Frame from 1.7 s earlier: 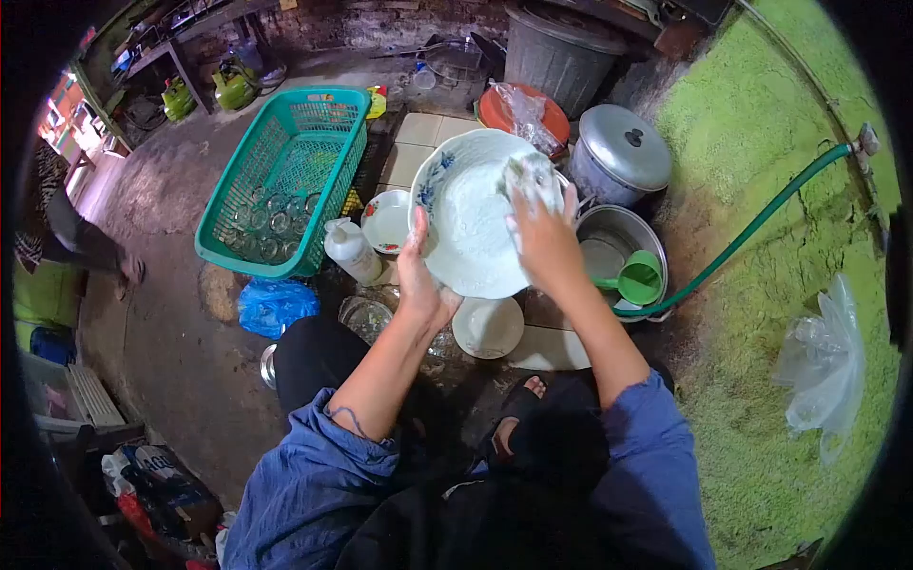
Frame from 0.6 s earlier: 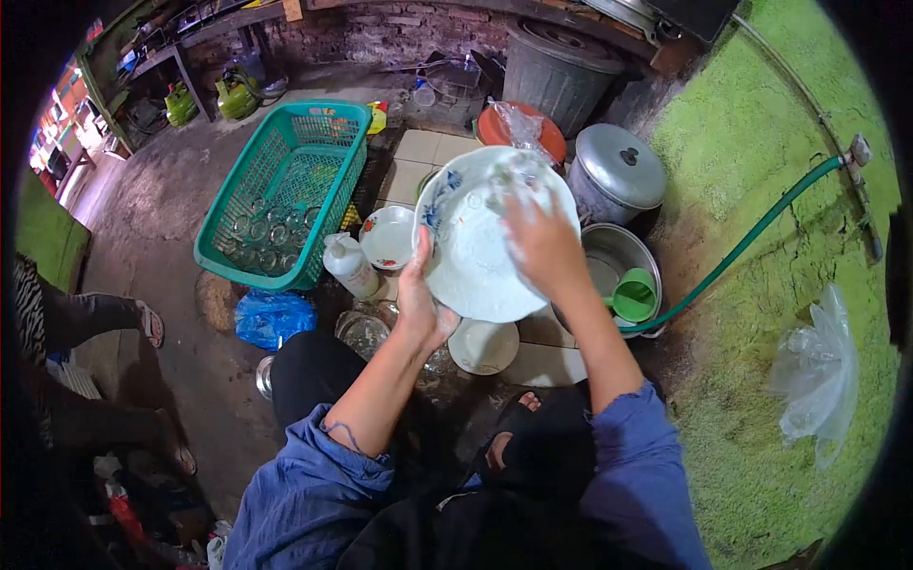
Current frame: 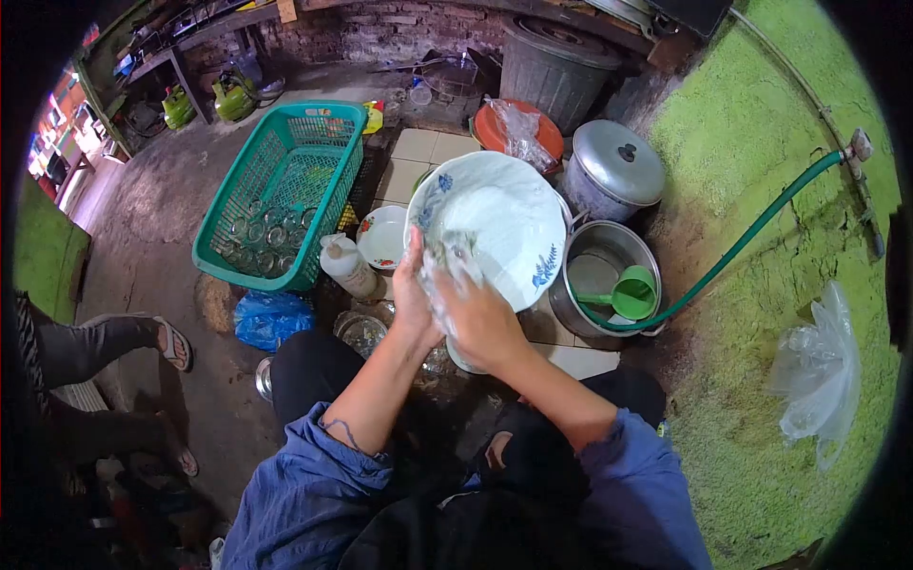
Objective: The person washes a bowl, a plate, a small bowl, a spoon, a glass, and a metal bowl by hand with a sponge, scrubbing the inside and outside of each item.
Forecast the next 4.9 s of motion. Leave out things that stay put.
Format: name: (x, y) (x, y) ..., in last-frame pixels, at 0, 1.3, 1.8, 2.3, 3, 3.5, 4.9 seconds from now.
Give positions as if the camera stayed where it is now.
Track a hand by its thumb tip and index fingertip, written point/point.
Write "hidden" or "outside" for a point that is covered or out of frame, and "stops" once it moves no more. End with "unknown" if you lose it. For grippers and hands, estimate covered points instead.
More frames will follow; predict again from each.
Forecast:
white plate with blue flowers: (486, 231) (520, 294) (456, 225) (471, 226) (513, 273) (481, 246) (483, 358)
soapy green sponge: (452, 259) hidden (477, 318) (564, 270) hidden hidden (548, 234)
left hand: (411, 229)/(450, 222) (498, 267)/(511, 274) (438, 235)/(461, 229) (431, 231)/(426, 220) (473, 257)/(480, 261) (428, 239)/(424, 223) (455, 358)/(447, 354)
right hand: (444, 303)/(441, 257) (547, 225)/(517, 222) (486, 269)/(460, 264) (573, 221)/(543, 209) (559, 230)/(529, 213) (521, 264)/(484, 252) (540, 230)/(547, 214)

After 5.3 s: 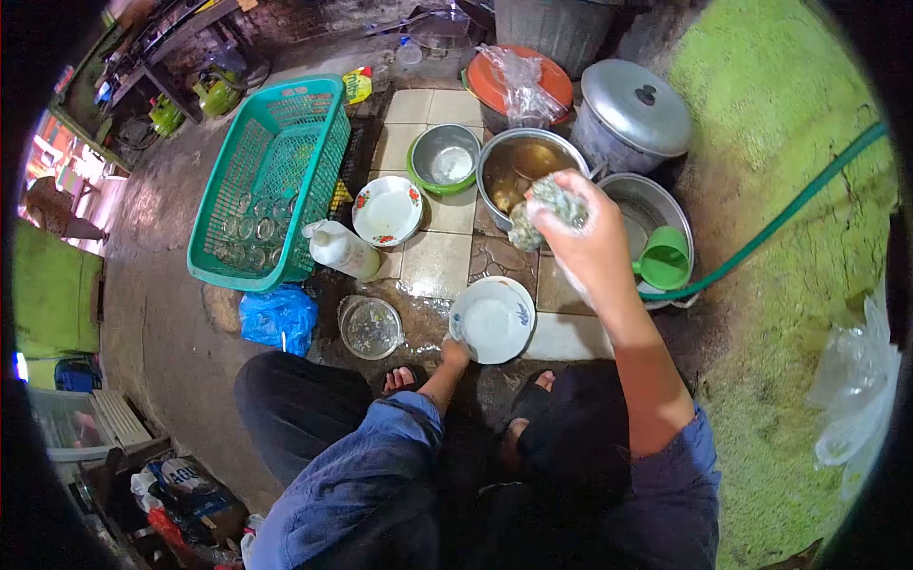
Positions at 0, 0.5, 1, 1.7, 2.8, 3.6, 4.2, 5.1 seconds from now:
soapy green sponge: (548, 211) (538, 217) (527, 219) (544, 199) (556, 196) (538, 201) (531, 220) (486, 242)
white plate with red flowers: (387, 211) (386, 207) (389, 211) (403, 238) (415, 264) (414, 281) (440, 277) (435, 303)
left hand: (465, 334)/(459, 333) (416, 244)/(408, 223) (407, 246)/(405, 247) (432, 273)/(428, 276) (400, 280)/(387, 285) (398, 301)/(393, 296) (424, 279)/(430, 270) (360, 281)/(421, 246)
right hand: (534, 208)/(543, 185) (529, 218)/(536, 193) (519, 219)/(522, 210) (528, 199)/(539, 183) (541, 194)/(553, 179) (523, 200)/(538, 182) (512, 214)/(530, 211) (474, 265)/(491, 240)

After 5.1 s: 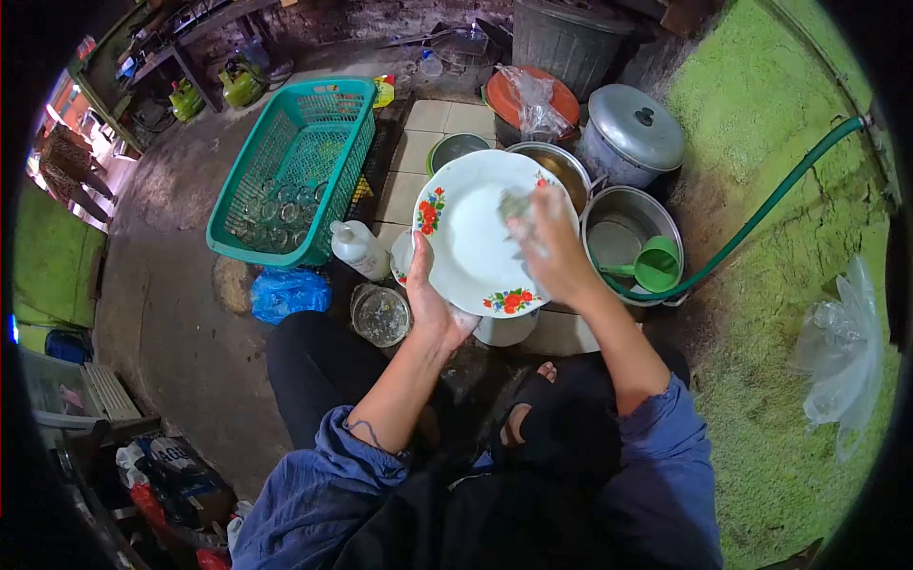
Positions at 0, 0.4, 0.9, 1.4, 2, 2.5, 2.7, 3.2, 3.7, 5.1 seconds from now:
soapy green sponge: (518, 211) (509, 203) (454, 223) (436, 259) (456, 196) (520, 173) (458, 237) (574, 174) hidden hidden
white plate with red flowers: (494, 234) (473, 240) (466, 231) (435, 223) (485, 235) (472, 228) (462, 229) (452, 213) (513, 279) (512, 236)
left hand: (416, 232)/(464, 213) (423, 240)/(470, 218) (425, 242)/(467, 222) (398, 246)/(430, 224) (426, 249)/(476, 233) (419, 239)/(460, 215) (413, 240)/(444, 217) (379, 218)/(425, 195) (488, 253)/(495, 251) (469, 237)/(476, 231)
right hand: (509, 226)/(520, 212) (503, 214)/(512, 162) (455, 257)/(461, 191) (445, 293)/(425, 246) (457, 243)/(422, 202) (502, 206)/(490, 160) (449, 273)/(447, 224) (556, 184)/(558, 154) (557, 215)/(520, 214) (561, 214)/(526, 201)

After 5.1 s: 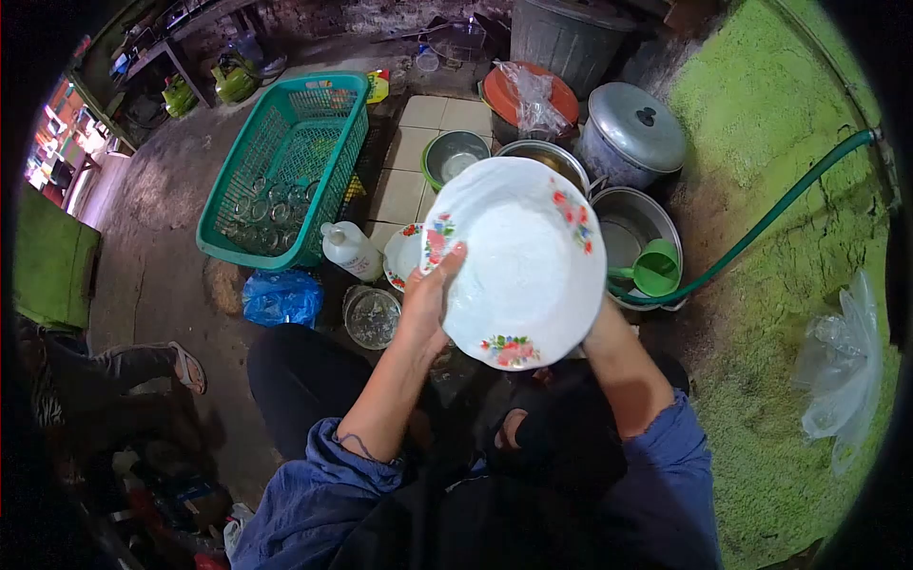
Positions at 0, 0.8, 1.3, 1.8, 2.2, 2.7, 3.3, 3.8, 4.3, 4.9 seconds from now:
soapy green sponge: hidden (517, 314) (535, 208) (563, 188) (598, 188) (578, 190) (567, 203) (562, 205) (564, 209) (551, 220)
white plate with red flowers: (514, 264) (466, 228) (493, 301) (487, 327) (490, 322) (499, 326) stops
white plate with red flowers: (404, 256) (404, 256) (404, 256) (404, 256) (404, 256) (404, 256) (423, 254) (422, 256) (420, 261) (399, 272)
left hand: (464, 247)/(471, 239) (418, 226)/(411, 212) (461, 277)/(458, 267) (463, 326)/(452, 332) (458, 321)/(454, 326) (436, 301)/(443, 310) (414, 288)/(405, 291) (410, 284)/(402, 283) (398, 285)/(392, 282) (402, 295)/(411, 291)
right hand: (562, 224)/(525, 209) (532, 245)/(492, 248) (517, 214)/(517, 209) (548, 198)/(546, 186) (580, 193)/(577, 182) (560, 193)/(566, 184) (549, 208)/(559, 195) (545, 211)/(555, 197) (548, 218)/(556, 203) (543, 227)/(556, 212)

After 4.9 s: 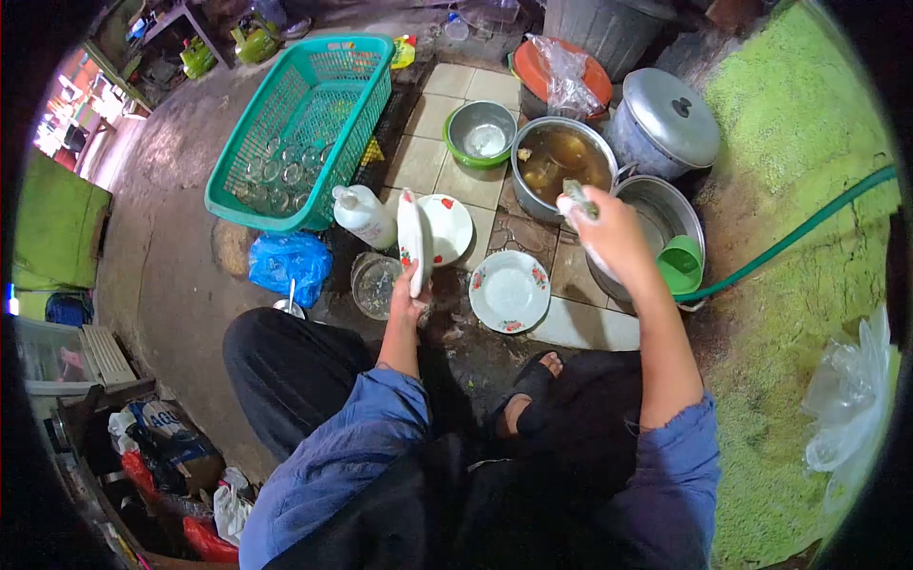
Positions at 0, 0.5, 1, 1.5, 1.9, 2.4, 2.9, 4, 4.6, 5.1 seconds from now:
soapy green sponge: (579, 201) (603, 210) (620, 195) (531, 164) (530, 167) (464, 211) (477, 217) (459, 243) (575, 139) hidden
white plate with red flowers: (411, 242) (561, 250) (524, 262) (531, 262) (541, 262) (529, 257) (515, 250) (508, 226) (556, 290) (518, 263)
left hand: (414, 266)/(423, 262) (440, 209)/(476, 199) (430, 220)/(485, 201) (437, 229)/(504, 211) (448, 232)/(507, 215) (441, 234)/(504, 223) (433, 231)/(491, 216) (416, 218)/(465, 206) (491, 236)/(516, 237) (487, 235)/(505, 226)
right hand: (571, 208)/(585, 192) (575, 204)/(565, 199) (588, 185)/(613, 174) (496, 212)/(508, 152) (497, 208)/(508, 150) (448, 263)/(445, 197) (453, 256)/(465, 202) (446, 275)/(438, 227) (621, 151)/(564, 140) (560, 228)/(509, 220)

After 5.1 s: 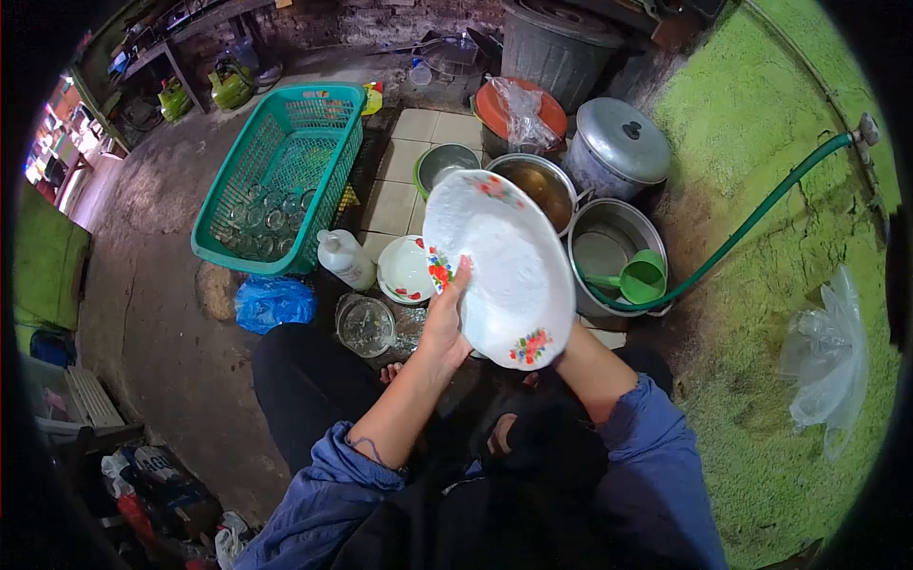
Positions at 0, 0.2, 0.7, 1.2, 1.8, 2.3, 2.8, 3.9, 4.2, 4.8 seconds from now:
soapy green sponge: hidden hidden hidden (549, 186) (550, 273) (545, 222) (564, 206) (557, 187) (551, 185) (568, 189)
white plate with red flowers: (499, 269) (475, 236) (499, 269) (500, 273) (465, 245) (483, 329) (485, 332) (488, 314) stops
small white bowl with red marks: (407, 268) (407, 268) (407, 268) (407, 268) (407, 268) (407, 268) (407, 268) (422, 239) (427, 232) (457, 231)
left hand: (466, 263)/(480, 255) (430, 243)/(424, 227) (451, 259)/(444, 248) (458, 263)/(459, 255) (416, 245)/(407, 235) (453, 321)/(442, 325) (455, 335)/(452, 345) (398, 299)/(400, 302) (408, 284)/(403, 283) (412, 239)/(397, 236)
right hand: (528, 250)/(484, 248) (491, 262)/(452, 259) (565, 189)/(519, 181) (560, 194)/(517, 188) (547, 223)/(521, 224) (547, 202)/(543, 190) (565, 191)/(560, 179) (561, 178)/(558, 165) (551, 184)/(549, 169) (561, 190)/(562, 173)

